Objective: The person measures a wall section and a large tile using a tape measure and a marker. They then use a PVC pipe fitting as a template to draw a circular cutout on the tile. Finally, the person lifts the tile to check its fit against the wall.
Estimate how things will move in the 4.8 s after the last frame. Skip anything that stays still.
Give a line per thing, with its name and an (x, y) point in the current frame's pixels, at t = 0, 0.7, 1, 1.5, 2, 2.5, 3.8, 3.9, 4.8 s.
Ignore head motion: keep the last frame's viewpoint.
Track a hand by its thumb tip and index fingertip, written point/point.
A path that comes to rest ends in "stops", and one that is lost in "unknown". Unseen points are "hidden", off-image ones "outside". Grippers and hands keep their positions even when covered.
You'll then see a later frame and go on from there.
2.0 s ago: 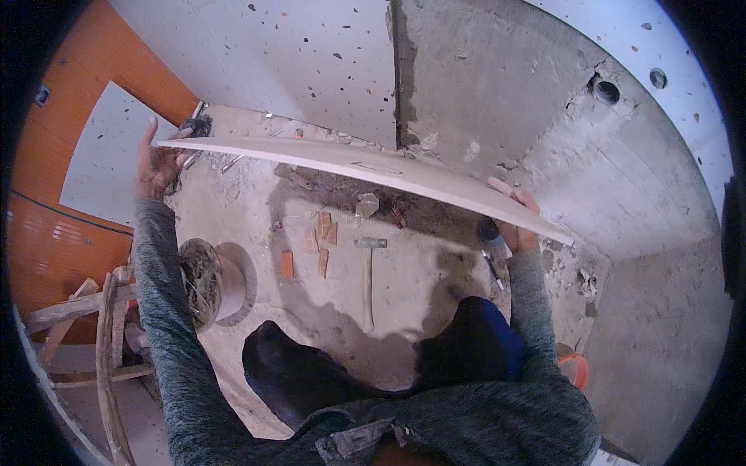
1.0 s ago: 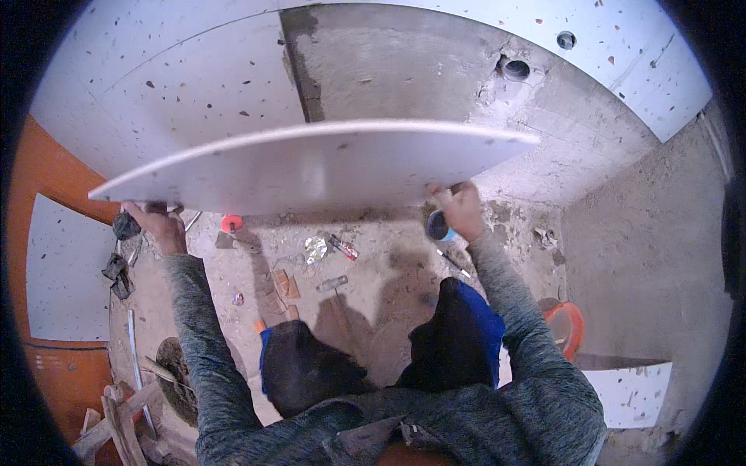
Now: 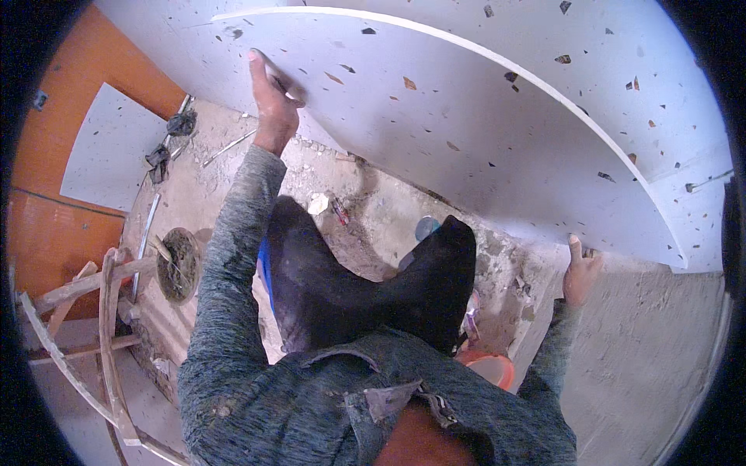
large white speckled tile: (449, 128) (445, 138) (440, 140) (426, 139) (429, 137) (435, 139) (440, 184) (441, 180) (452, 156)
left hand: (252, 57)/(282, 51) (298, 67)/(313, 64) (303, 76)/(314, 71) (305, 78)/(316, 76) (308, 76)/(319, 74) (313, 78)/(316, 83) (259, 92)/(285, 83) (263, 88)/(286, 81) (294, 66)/(297, 64)
right hand: (573, 236)/(585, 230) (553, 227)/(557, 233) (546, 229)/(556, 234) (540, 224)/(546, 224) (542, 223)/(549, 223) (538, 224)/(548, 229) (525, 281)/(529, 275) (528, 272)/(532, 265) (537, 231)/(541, 224)

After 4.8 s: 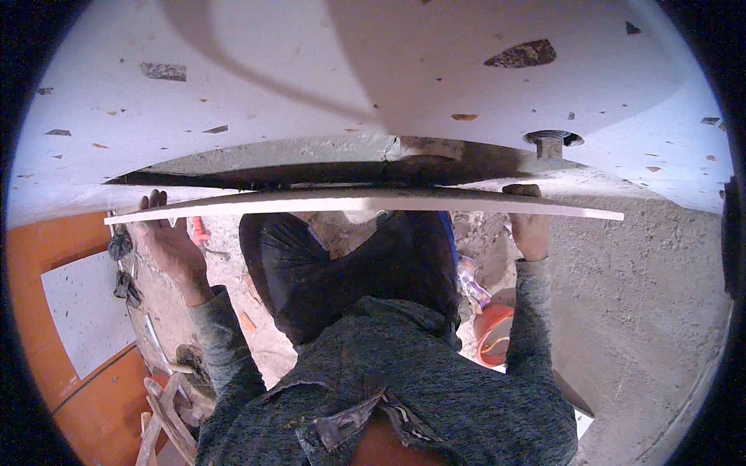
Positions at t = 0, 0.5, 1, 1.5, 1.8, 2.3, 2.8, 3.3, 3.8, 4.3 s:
large white speckled tile: (361, 200) (360, 192) (355, 215) (349, 228) (348, 236) (357, 226) (333, 185) (327, 172) (318, 166) (322, 161)
left hand: (138, 224)/(144, 197) (136, 220)/(143, 191) (136, 244)/(144, 211) (137, 262)/(147, 221) (140, 266)/(150, 228) (138, 256)/(147, 219) (159, 206)/(152, 192) (169, 179)/(153, 183) (174, 171)/(157, 178) (175, 169)/(152, 179)
right hand: (509, 206)/(511, 192) (506, 197)/(513, 186) (507, 225)/(510, 213) (511, 231)/(514, 219) (512, 235)/(514, 224) (510, 230)/(513, 219) (507, 195)/(515, 182) (507, 184)/(521, 178) stops

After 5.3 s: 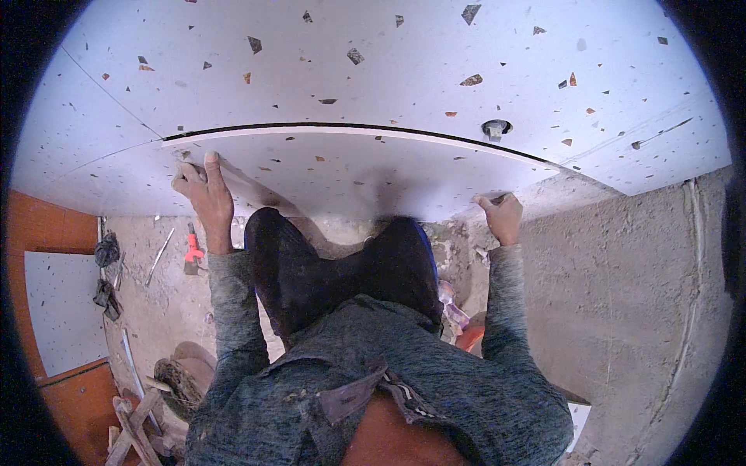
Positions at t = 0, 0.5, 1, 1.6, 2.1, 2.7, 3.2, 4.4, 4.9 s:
large white speckled tile: (356, 177) (342, 172) (348, 160) (347, 166) (339, 172) (346, 169) (345, 165) (358, 210) (368, 249)
left hand: (213, 154)/(191, 161) (223, 149)/(188, 157) (229, 145)/(188, 161) (231, 147)/(188, 162) (222, 148)/(185, 162) (223, 157)/(202, 156) (214, 159)/(202, 162) (192, 195)/(206, 193) (180, 239)/(185, 220)
right hand: (477, 197)/(494, 201) (481, 196)/(495, 195) (489, 193)/(503, 192) (487, 193)/(499, 195) (481, 194)/(494, 196) (489, 199)/(501, 198) (490, 196)/(501, 198) (489, 228)/(496, 227) (491, 269)/(495, 254)

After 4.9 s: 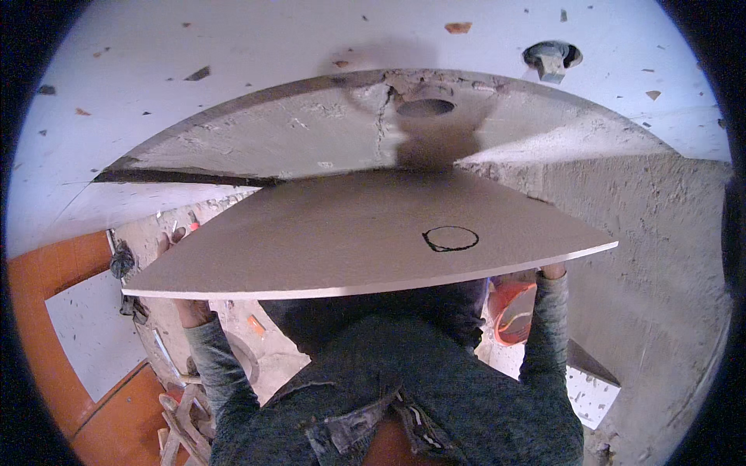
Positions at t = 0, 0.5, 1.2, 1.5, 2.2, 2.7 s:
large white speckled tile: (373, 227) (381, 240) (387, 264) (377, 374) outside outside
left hand: (164, 254)/(166, 230) (170, 242)/(193, 232) (180, 278)/(191, 267) (147, 323)/(156, 307) outside outside
right hand: (528, 232)/(532, 213) (546, 215)/(533, 200) (529, 254)/(529, 243) (520, 360)/(522, 349) (455, 463)/(456, 459) outside

